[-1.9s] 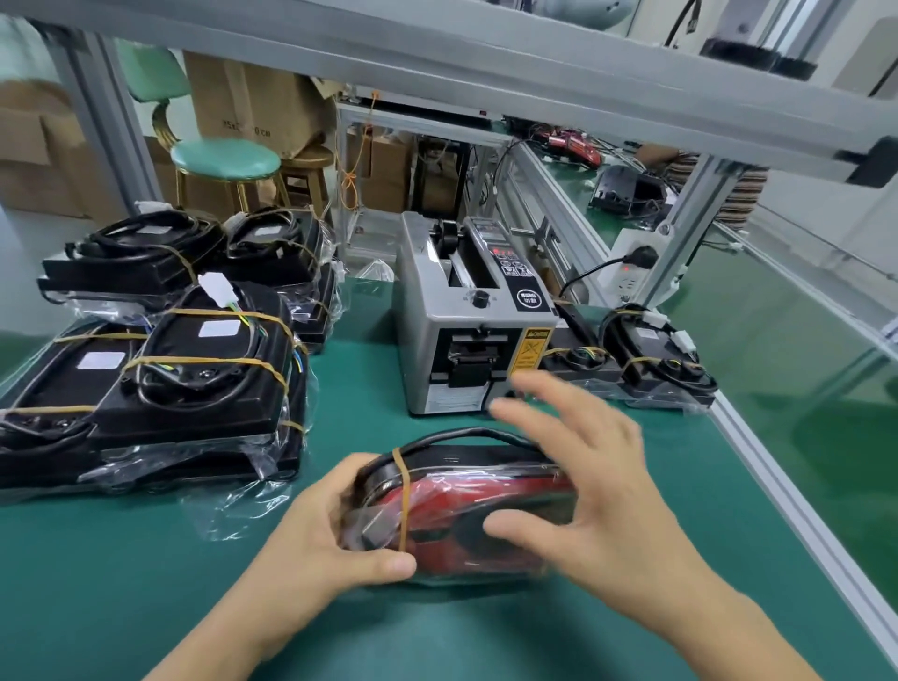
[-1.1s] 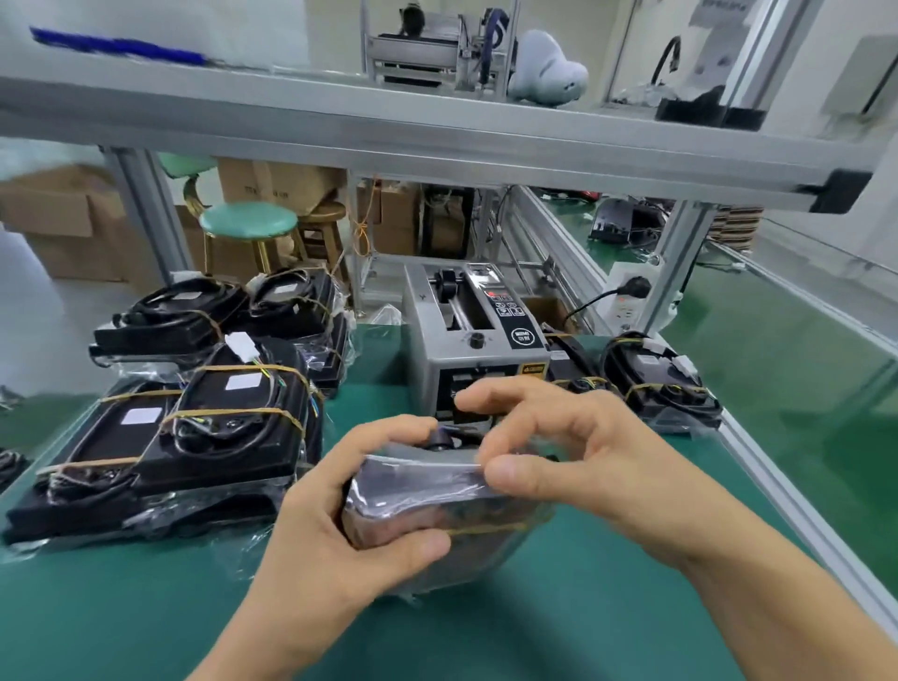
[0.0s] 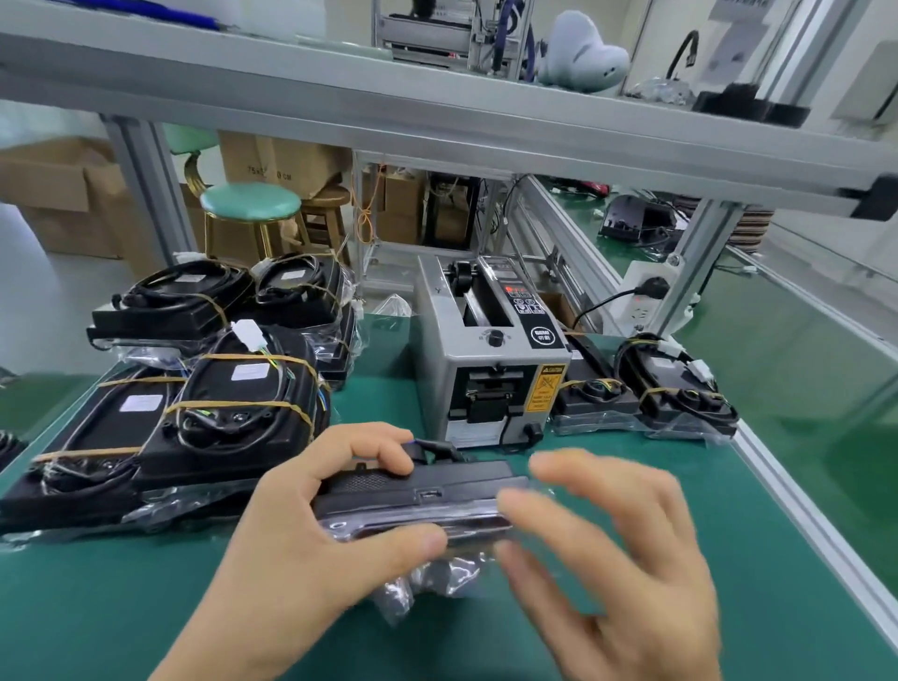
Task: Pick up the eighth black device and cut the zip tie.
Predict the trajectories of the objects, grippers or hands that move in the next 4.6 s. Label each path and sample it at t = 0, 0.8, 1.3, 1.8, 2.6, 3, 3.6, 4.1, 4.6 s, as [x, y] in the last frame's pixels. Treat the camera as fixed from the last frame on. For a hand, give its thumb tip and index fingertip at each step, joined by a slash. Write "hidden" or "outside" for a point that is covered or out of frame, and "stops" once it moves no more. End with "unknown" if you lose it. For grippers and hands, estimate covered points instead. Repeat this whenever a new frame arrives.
black and red device in clear plastic bag: [421, 513] [423, 522] [417, 501] [443, 513] [452, 517] [452, 513] stops
small piece of black tape: hidden hidden hidden [529, 390] [477, 502] [474, 496] [475, 495] hidden hidden
left hand: [440, 567]/[415, 473] [432, 559]/[420, 485] [427, 547]/[413, 469] [449, 545]/[437, 483] [466, 535]/[442, 485] [464, 531]/[435, 500] [476, 529]/[453, 493] [477, 524]/[468, 486] [468, 523]/[443, 493]
right hand: [498, 526]/[490, 496] [532, 436]/[523, 434] [496, 384]/[498, 383] [523, 393]/[515, 395] [477, 492]/[468, 505] [476, 485]/[464, 497] [473, 493]/[476, 512] [480, 490]/[495, 492] [454, 477]/[485, 433]

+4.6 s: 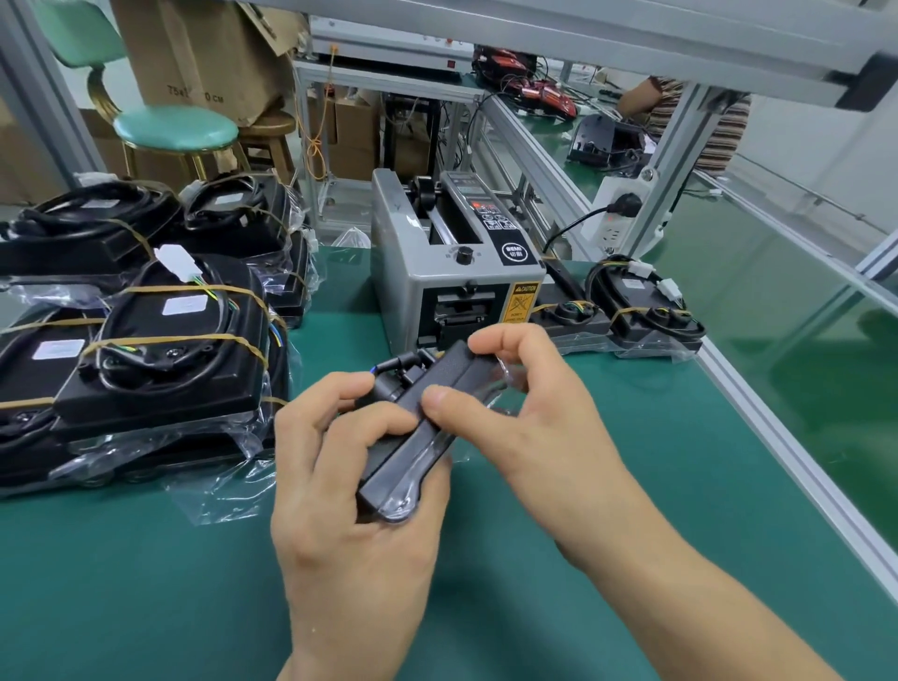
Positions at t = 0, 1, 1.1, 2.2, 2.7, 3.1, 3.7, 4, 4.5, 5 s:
black and red device in clear plastic bag: [425, 428] [412, 417] [433, 439] [426, 444] [409, 428] [406, 422] [423, 405] [420, 410] [394, 431] [395, 433]
small piece of black tape: hidden hidden hidden hidden hidden hidden [521, 302] [448, 326] [393, 410] [392, 416]
left hand: [444, 443]/[415, 413] [356, 441]/[302, 418] [337, 458]/[316, 421] [387, 485]/[374, 379] [364, 453]/[352, 378] [366, 445]/[348, 372] [420, 441]/[381, 378] [438, 449]/[392, 384] [441, 439]/[377, 406] [441, 439]/[377, 417]
right hand: [426, 394]/[459, 348] [451, 503]/[449, 353] [462, 459]/[457, 365] [448, 483]/[428, 400] [476, 310]/[482, 311] [462, 305]/[476, 309] [519, 301]/[523, 308] [452, 329]/[450, 344] [390, 405]/[387, 419] [391, 411]/[388, 429]

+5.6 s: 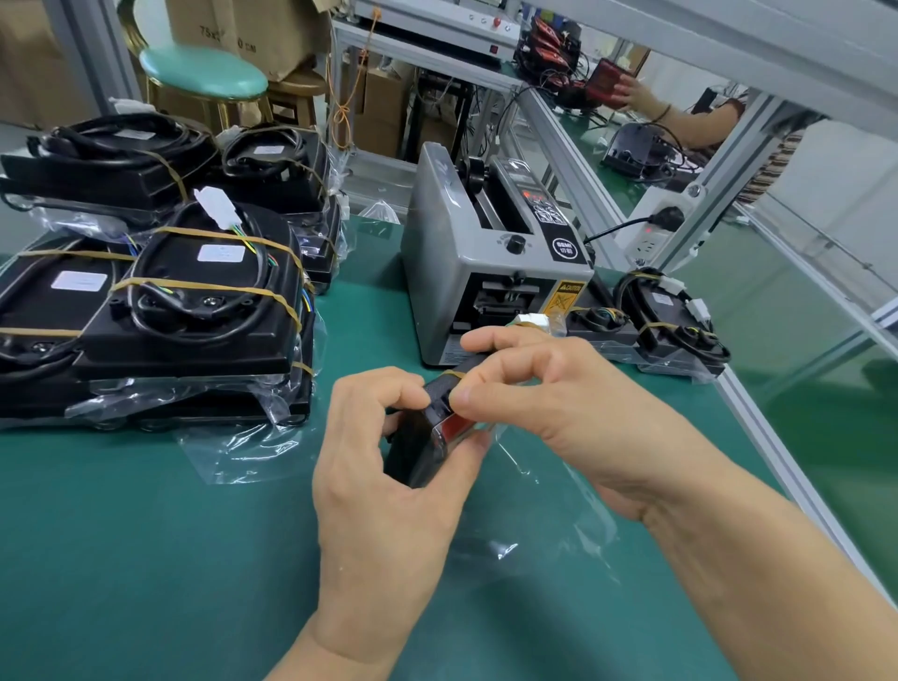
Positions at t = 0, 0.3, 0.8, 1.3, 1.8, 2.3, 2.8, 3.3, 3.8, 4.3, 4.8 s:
black and red device in clear plastic bag: [443, 424] [445, 429] [457, 417] [466, 418] [454, 429] [492, 436] [494, 434] [455, 424] [436, 424] [428, 429] [433, 433]
left hand: [492, 426]/[433, 398] [475, 434]/[442, 414] [477, 436]/[440, 421] [473, 441]/[455, 398] [437, 422]/[434, 372] [530, 455]/[506, 406] [524, 450]/[504, 406] [480, 416]/[461, 348] [452, 419]/[447, 390] [431, 469]/[443, 399] [430, 467]/[445, 398]
right hand: [445, 400]/[445, 422] [442, 402]/[448, 432] [474, 382]/[482, 369] [459, 366]/[472, 381] [508, 445]/[506, 367] [553, 438]/[561, 434] [561, 449]/[546, 415] [548, 368]/[543, 361] [509, 296]/[516, 297] [522, 312]/[528, 317] [510, 301]/[526, 307]

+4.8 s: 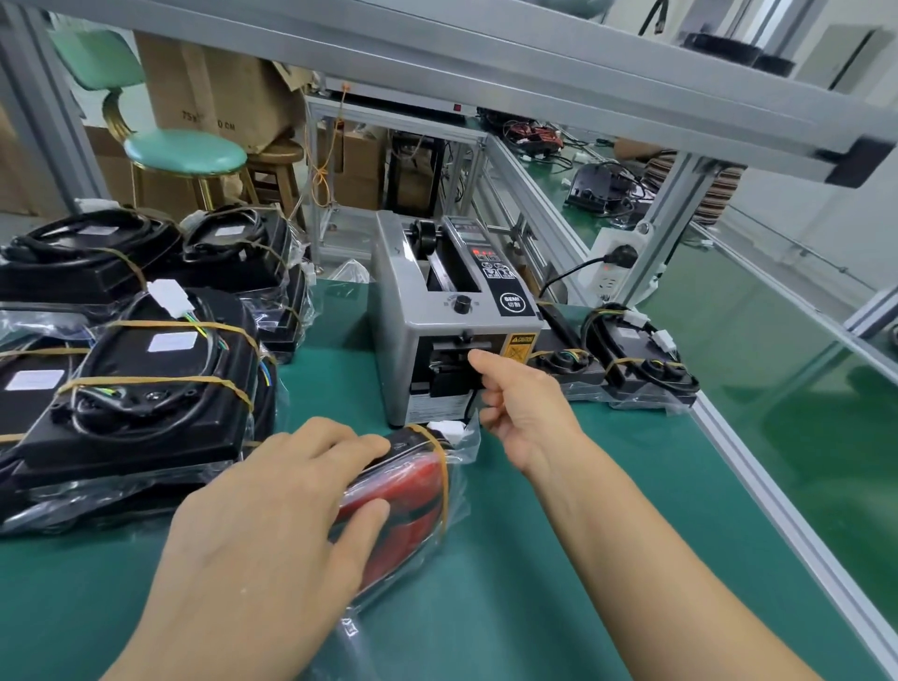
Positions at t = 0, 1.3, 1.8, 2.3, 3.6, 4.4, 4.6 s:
black and red device in clear plastic bag: [382, 508] [388, 517] [395, 520] [398, 519] [418, 519] [405, 533] [389, 534]
small piece of black tape: hidden [422, 468] [423, 483] [428, 486] hidden hidden hidden
left hand: [382, 544]/[391, 471] [406, 568]/[389, 512] [416, 570]/[404, 514] [414, 575]/[429, 520] [418, 594]/[435, 530] [422, 578]/[448, 499] [424, 580]/[455, 473]
right hand: [465, 358]/[479, 363] [421, 464]/[406, 463] [422, 479]/[416, 484] [425, 479]/[421, 489] [439, 490]/[439, 453] [441, 509]/[419, 459] [438, 523]/[413, 463]

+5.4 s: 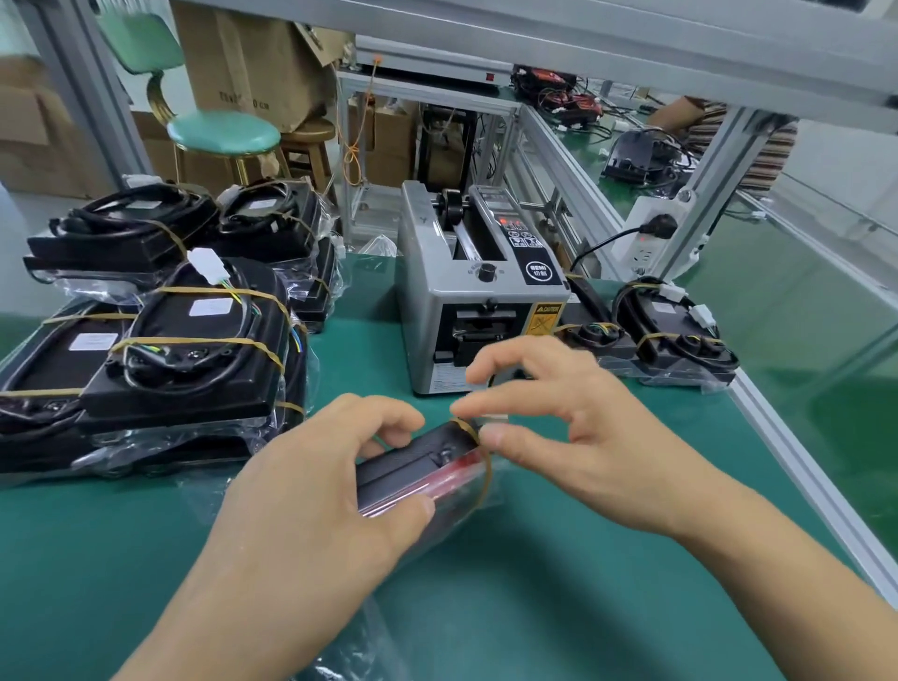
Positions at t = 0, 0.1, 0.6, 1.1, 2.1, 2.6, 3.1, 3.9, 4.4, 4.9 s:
black and red device in clear plastic bag: [414, 487] [417, 491] [422, 495] [407, 489] [393, 496] [393, 496] [405, 480] [409, 490] [413, 491] [426, 483]
small piece of black tape: [446, 455] [450, 456] [455, 466] [440, 409] [418, 423] [420, 422] [473, 408] [443, 444] [454, 450] hidden
left hand: [431, 515]/[438, 445] [435, 518]/[437, 449] [445, 527]/[444, 458] [456, 454]/[447, 381] [402, 431]/[401, 437] [388, 418]/[383, 436] [457, 497]/[450, 411] [451, 507]/[430, 427] [460, 510]/[466, 446] [458, 504]/[448, 462]
right hand: [471, 426]/[445, 410] [458, 444]/[437, 437] [456, 463]/[461, 467] [451, 387]/[453, 396] [422, 416]/[458, 434] [410, 403]/[423, 450] [465, 390]/[488, 415] [436, 426]/[463, 454] [433, 435]/[450, 452] [478, 439]/[466, 407]

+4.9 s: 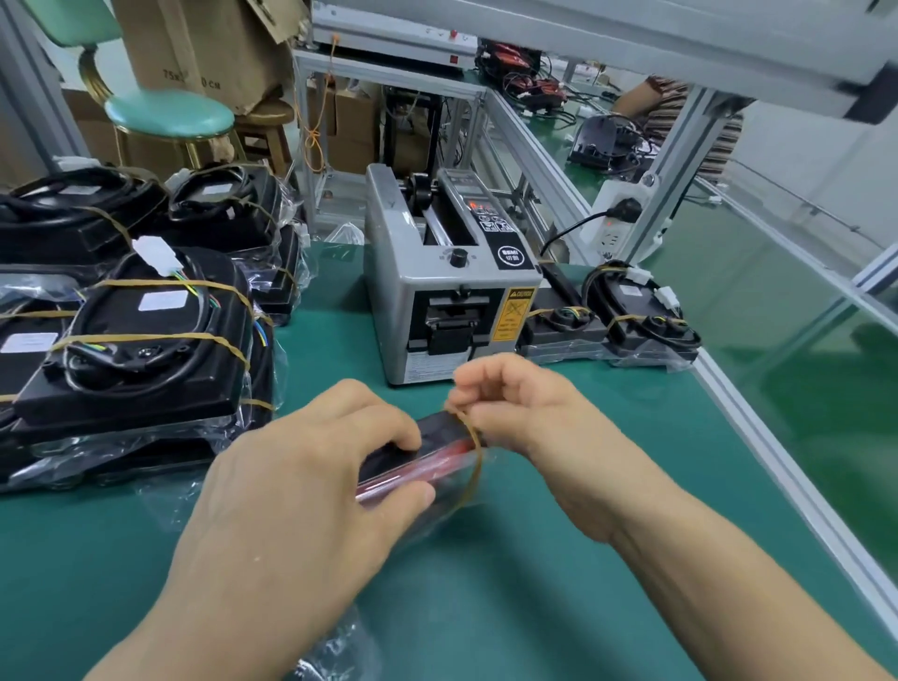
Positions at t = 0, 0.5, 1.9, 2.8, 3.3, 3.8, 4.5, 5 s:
black and red device in clear plastic bag: [404, 475] [407, 488] [416, 412] [326, 382] [318, 385] [331, 387] [279, 396] [298, 399]
small piece of black tape: hidden hidden hidden hidden hidden [389, 311] [327, 356] [323, 359]
left hand: [438, 494]/[426, 452] [426, 497]/[456, 420] [406, 485]/[399, 504] [379, 407]/[313, 290] [401, 426]/[323, 305] [402, 416]/[357, 318] [403, 381]/[284, 357] [389, 399]/[317, 359]
right hand: [456, 426]/[442, 394] [450, 537]/[448, 388] [425, 472]/[432, 353] [478, 326]/[474, 320] [460, 313]/[469, 319] [410, 307]/[374, 313] [334, 343]/[323, 346] [330, 352]/[323, 369]

